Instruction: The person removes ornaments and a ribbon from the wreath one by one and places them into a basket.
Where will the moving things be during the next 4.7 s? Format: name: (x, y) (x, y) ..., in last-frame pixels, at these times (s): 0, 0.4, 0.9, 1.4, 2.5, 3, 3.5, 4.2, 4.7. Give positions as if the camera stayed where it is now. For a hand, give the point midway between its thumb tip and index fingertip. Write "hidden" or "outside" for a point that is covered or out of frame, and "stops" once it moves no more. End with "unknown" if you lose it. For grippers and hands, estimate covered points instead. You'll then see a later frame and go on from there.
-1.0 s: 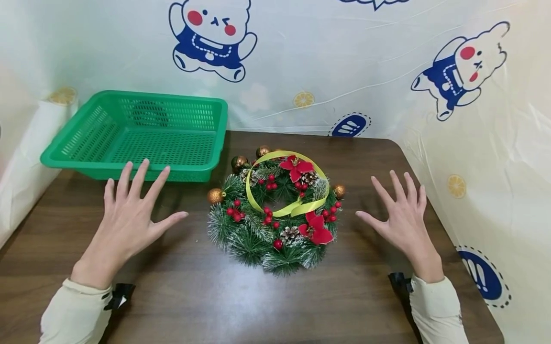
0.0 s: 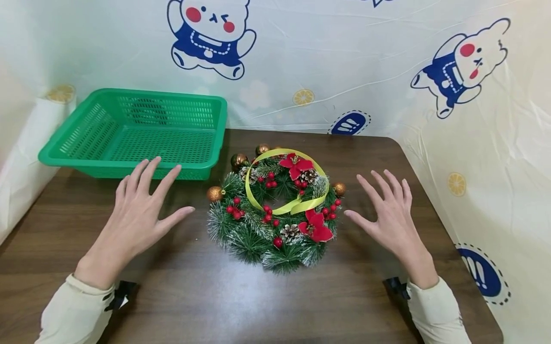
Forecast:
small orange glitter ball ornament: (214, 194) (214, 194) (214, 194) (214, 193) (215, 190) (216, 188) (216, 185) (213, 174) (204, 157)
left hand: (176, 190) (184, 193) (199, 195) (208, 193) (209, 191) (211, 189) (210, 186) (206, 175) (196, 158)
right hand: (345, 196) (340, 199) (340, 206) (335, 211) (331, 212) stops

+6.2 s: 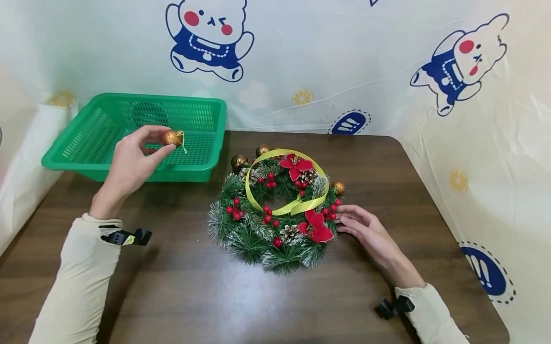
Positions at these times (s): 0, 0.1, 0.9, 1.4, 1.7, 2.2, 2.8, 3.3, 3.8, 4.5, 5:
small orange glitter ball ornament: (171, 139) (170, 139) (167, 143) (181, 159) stops
left hand: (163, 138) (162, 138) (160, 142) (162, 145) (164, 144) (174, 143) (185, 145) (193, 148) (197, 150) (223, 150) (230, 151)

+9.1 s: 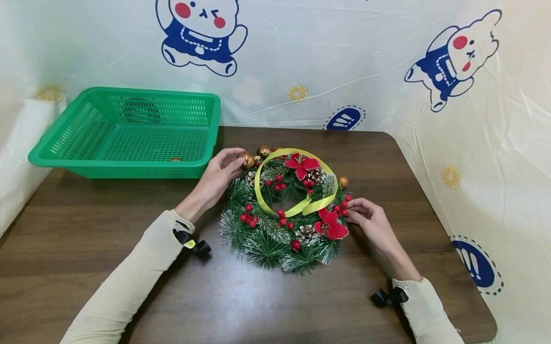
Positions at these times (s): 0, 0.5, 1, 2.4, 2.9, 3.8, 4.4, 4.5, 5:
large shiny bronze ball ornament: (247, 161) (246, 155) (245, 152) (191, 120) (168, 115) (148, 123) (160, 127) (163, 127) (193, 154)
left hand: (235, 155) (233, 149) (232, 146) (173, 113) (148, 108) (131, 115) (143, 117) stops

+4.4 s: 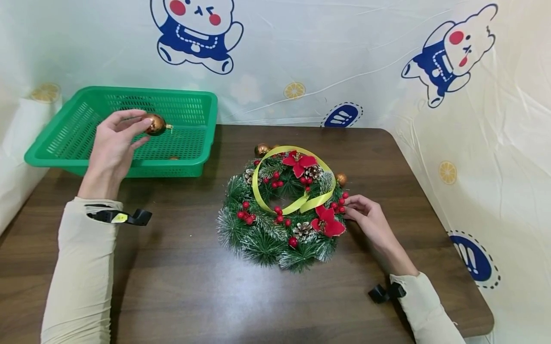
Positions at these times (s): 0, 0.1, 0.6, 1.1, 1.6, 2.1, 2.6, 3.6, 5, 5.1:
large shiny bronze ball ornament: (155, 125) (158, 125) (188, 152) stops
left hand: (139, 116) (141, 116) (140, 114) (137, 112) (145, 111) (169, 117) (201, 121) (246, 129) (247, 140) (246, 140)

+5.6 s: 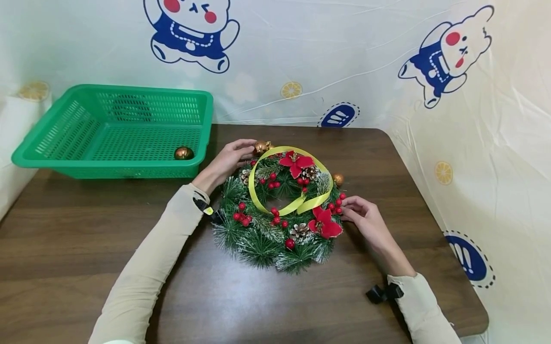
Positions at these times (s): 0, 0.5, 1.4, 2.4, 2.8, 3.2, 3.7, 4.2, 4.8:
shiny gold ball ornament: (261, 148) (264, 146) (263, 146) (255, 138) (253, 139) (254, 142) (248, 137) (245, 144) (248, 152)
left hand: (246, 143) (250, 146) (249, 147) (248, 135) (247, 136) (249, 140) (243, 133) (240, 142) (251, 154)

